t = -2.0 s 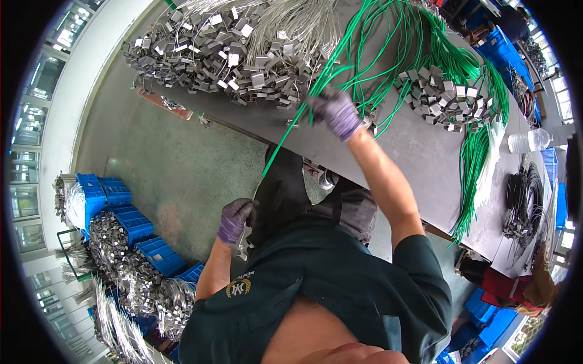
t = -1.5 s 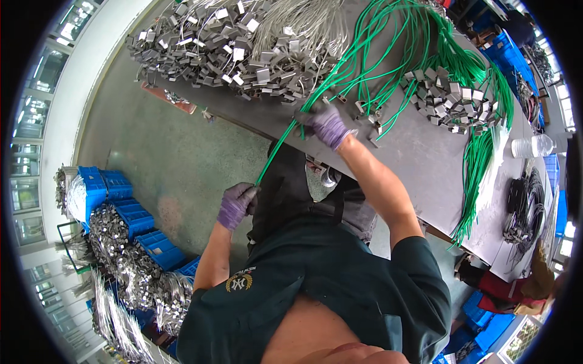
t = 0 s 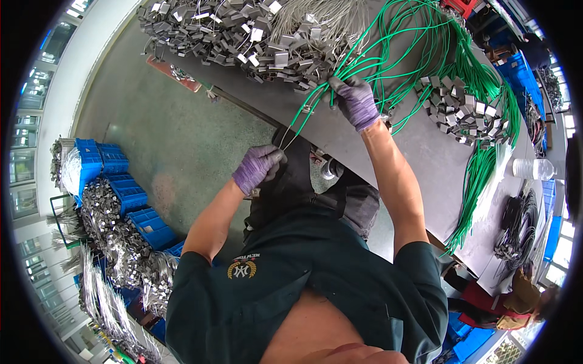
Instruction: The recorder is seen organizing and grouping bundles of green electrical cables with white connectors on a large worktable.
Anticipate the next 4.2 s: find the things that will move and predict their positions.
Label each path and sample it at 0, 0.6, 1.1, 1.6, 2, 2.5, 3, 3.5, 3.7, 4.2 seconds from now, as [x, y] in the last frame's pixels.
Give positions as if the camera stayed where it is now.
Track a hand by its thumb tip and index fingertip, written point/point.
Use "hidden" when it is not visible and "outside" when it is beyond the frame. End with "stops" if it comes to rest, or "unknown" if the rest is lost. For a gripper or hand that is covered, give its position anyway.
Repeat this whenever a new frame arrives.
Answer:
pair of green-sleeved wires with metal ends: [299, 120] [308, 118] [302, 116] [303, 123] [307, 125] [324, 125] [322, 129] [322, 129] [319, 131] [317, 124]
left hand: [280, 154]/[283, 162] [284, 163]/[288, 167] [282, 159]/[287, 160] [281, 164]/[290, 164] [282, 153]/[287, 150] [291, 168]/[298, 163] [288, 173]/[298, 174] [289, 154]/[296, 156] [266, 138]/[279, 140] [317, 158]/[317, 147]
right hand: [331, 79]/[329, 82] [325, 88]/[321, 93] [319, 99]/[317, 106] [316, 115]/[315, 118] [301, 149]/[301, 153] [345, 103]/[338, 103] [341, 109]/[334, 112] [331, 117]/[327, 121] [326, 119]/[323, 124] [307, 140]/[305, 146]

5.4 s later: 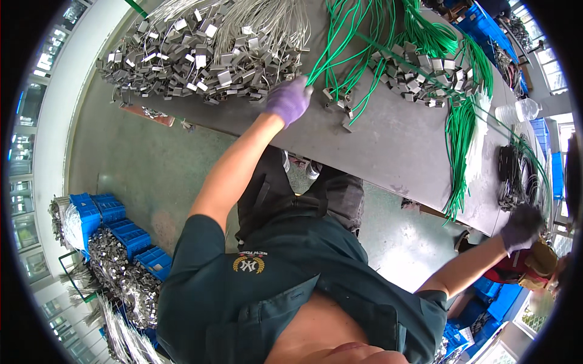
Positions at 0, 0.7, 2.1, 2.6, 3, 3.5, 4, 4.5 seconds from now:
pair of green sleeves: [446, 88] [449, 100] [457, 39] [398, 40] [392, 48] [401, 51] [398, 51] [382, 44]
pair of silver wires with metal ends: hidden hidden hidden hidden hidden hidden [289, 59] [269, 81]
single silver wire with metal end: hidden [279, 84] [272, 92] [288, 93] [302, 55] [304, 48] hidden hidden
left hand: [309, 88]/[303, 86] [285, 108]/[280, 98] [283, 109]/[266, 93] [288, 112]/[279, 104] [301, 76]/[297, 71] [300, 64]/[300, 65] [287, 72]/[296, 82] [274, 108]/[280, 110]
right hand: [533, 219]/[531, 210] [467, 118]/[457, 112] [505, 51]/[501, 39] [360, 55]/[359, 63] [371, 80]/[367, 82] [382, 99]/[375, 99] [375, 97]/[370, 98] [323, 70]/[317, 72]

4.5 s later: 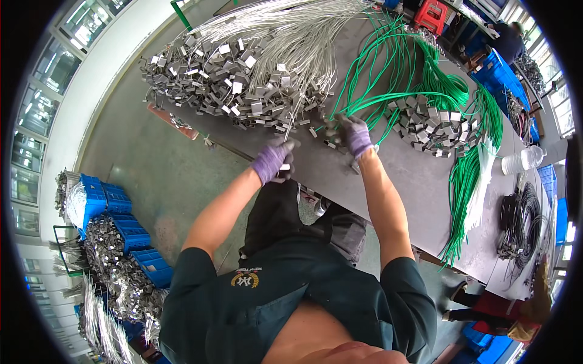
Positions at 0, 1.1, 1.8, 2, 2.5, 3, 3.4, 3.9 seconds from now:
pair of green sleeves: [396, 95] [373, 90] [377, 88] [383, 87] [393, 83] [373, 102] [401, 59] [405, 55]
pair of silver wires with metal ends: [293, 118] [265, 177] [264, 181] [269, 173] [280, 161] [278, 159] [297, 154] [297, 153]
left hand: [294, 143]/[299, 146] [214, 269]/[216, 267] [207, 271]/[209, 270] [208, 263]/[209, 260] [227, 241]/[229, 240] [253, 205]/[257, 206] [253, 211]/[254, 213] [251, 212]/[251, 215]
right hand: [342, 115]/[336, 116] [307, 98]/[305, 99] [309, 101]/[305, 102] [313, 100]/[308, 102] [335, 92]/[329, 93] [302, 123]/[295, 126] [361, 80]/[353, 80] [370, 76]/[360, 77]

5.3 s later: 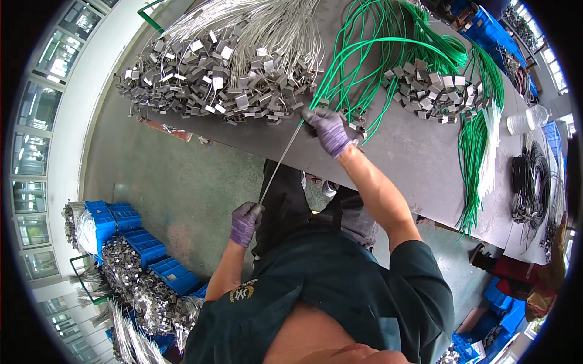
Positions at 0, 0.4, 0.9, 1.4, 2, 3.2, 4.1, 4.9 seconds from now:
pair of green sleeves: [351, 49] [334, 61] [329, 71] [332, 75] [321, 69] [356, 14] [357, 43] [359, 49]
pair of silver wires with metal ends: [284, 155] [271, 181] [268, 176] [266, 178] [264, 177] [305, 122] [316, 125] [316, 133]
left hand: [259, 207]/[262, 211] [262, 202]/[266, 206] [259, 199]/[263, 199] [260, 198]/[265, 195] [259, 200]/[262, 200] [292, 159]/[296, 163] [306, 158]/[309, 161] [298, 169]/[297, 170]
right hand: [308, 107]/[306, 114] [294, 125]/[299, 133] [288, 119]/[298, 127] [288, 121]/[294, 130] [279, 120]/[288, 128] [342, 29]/[348, 37] [336, 73]/[340, 80] [348, 64]/[350, 71]

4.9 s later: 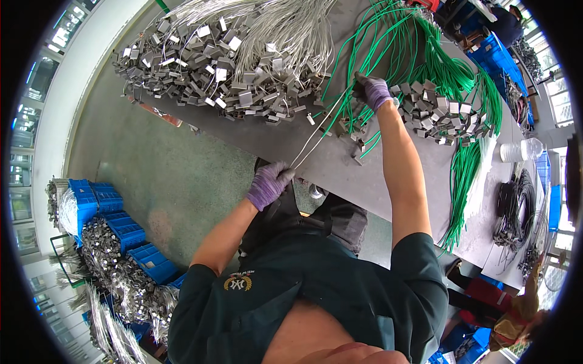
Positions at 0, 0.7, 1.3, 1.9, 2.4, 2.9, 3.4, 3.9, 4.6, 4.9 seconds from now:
pair of green sleeves: [369, 59] [372, 66] [370, 72] [362, 80] [349, 92] [342, 96] [332, 90] [336, 100] [339, 90] [350, 79]
pair of silver wires with metal ends: [314, 138] [316, 138] [311, 141] [307, 147] [298, 143] [297, 143] [308, 141] [303, 143] [302, 148] [322, 118]
left hand: [292, 173]/[290, 174] [290, 168]/[283, 169] [289, 165]/[287, 168] [292, 166]/[288, 157] [296, 159]/[281, 132] [297, 154]/[286, 122] [291, 151]/[290, 143] [297, 152]/[297, 147] [308, 158]/[305, 139] [330, 121]/[327, 102]
right hand: [355, 73]/[356, 80] [362, 80]/[360, 83] [358, 94]/[358, 97] [345, 94]/[343, 96] [319, 111]/[317, 113] [298, 135]/[300, 140] [355, 106]/[349, 111] [304, 144]/[306, 153] [345, 56]/[339, 61] [372, 69]/[375, 64]

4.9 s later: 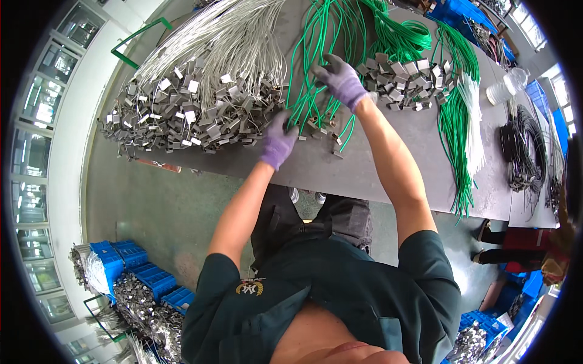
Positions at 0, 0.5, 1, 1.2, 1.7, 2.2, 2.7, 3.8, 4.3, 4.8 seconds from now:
small bunch of green sleeves: hidden hidden hidden hidden hidden [461, 190] [461, 190] [454, 193] [452, 194] [448, 202]
left hand: [298, 128]/[289, 111] [314, 126]/[306, 110] [322, 164]/[322, 157] [323, 161]/[323, 156] [319, 160]/[319, 156] stops
right hand: [315, 66]/[320, 59] [391, 135]/[399, 126] [391, 133]/[398, 125] [392, 134]/[397, 126] [384, 169]/[388, 155] [456, 208]/[470, 213] [450, 207]/[452, 208] [445, 207]/[443, 207] [444, 211]/[442, 215] [431, 229]/[429, 226]

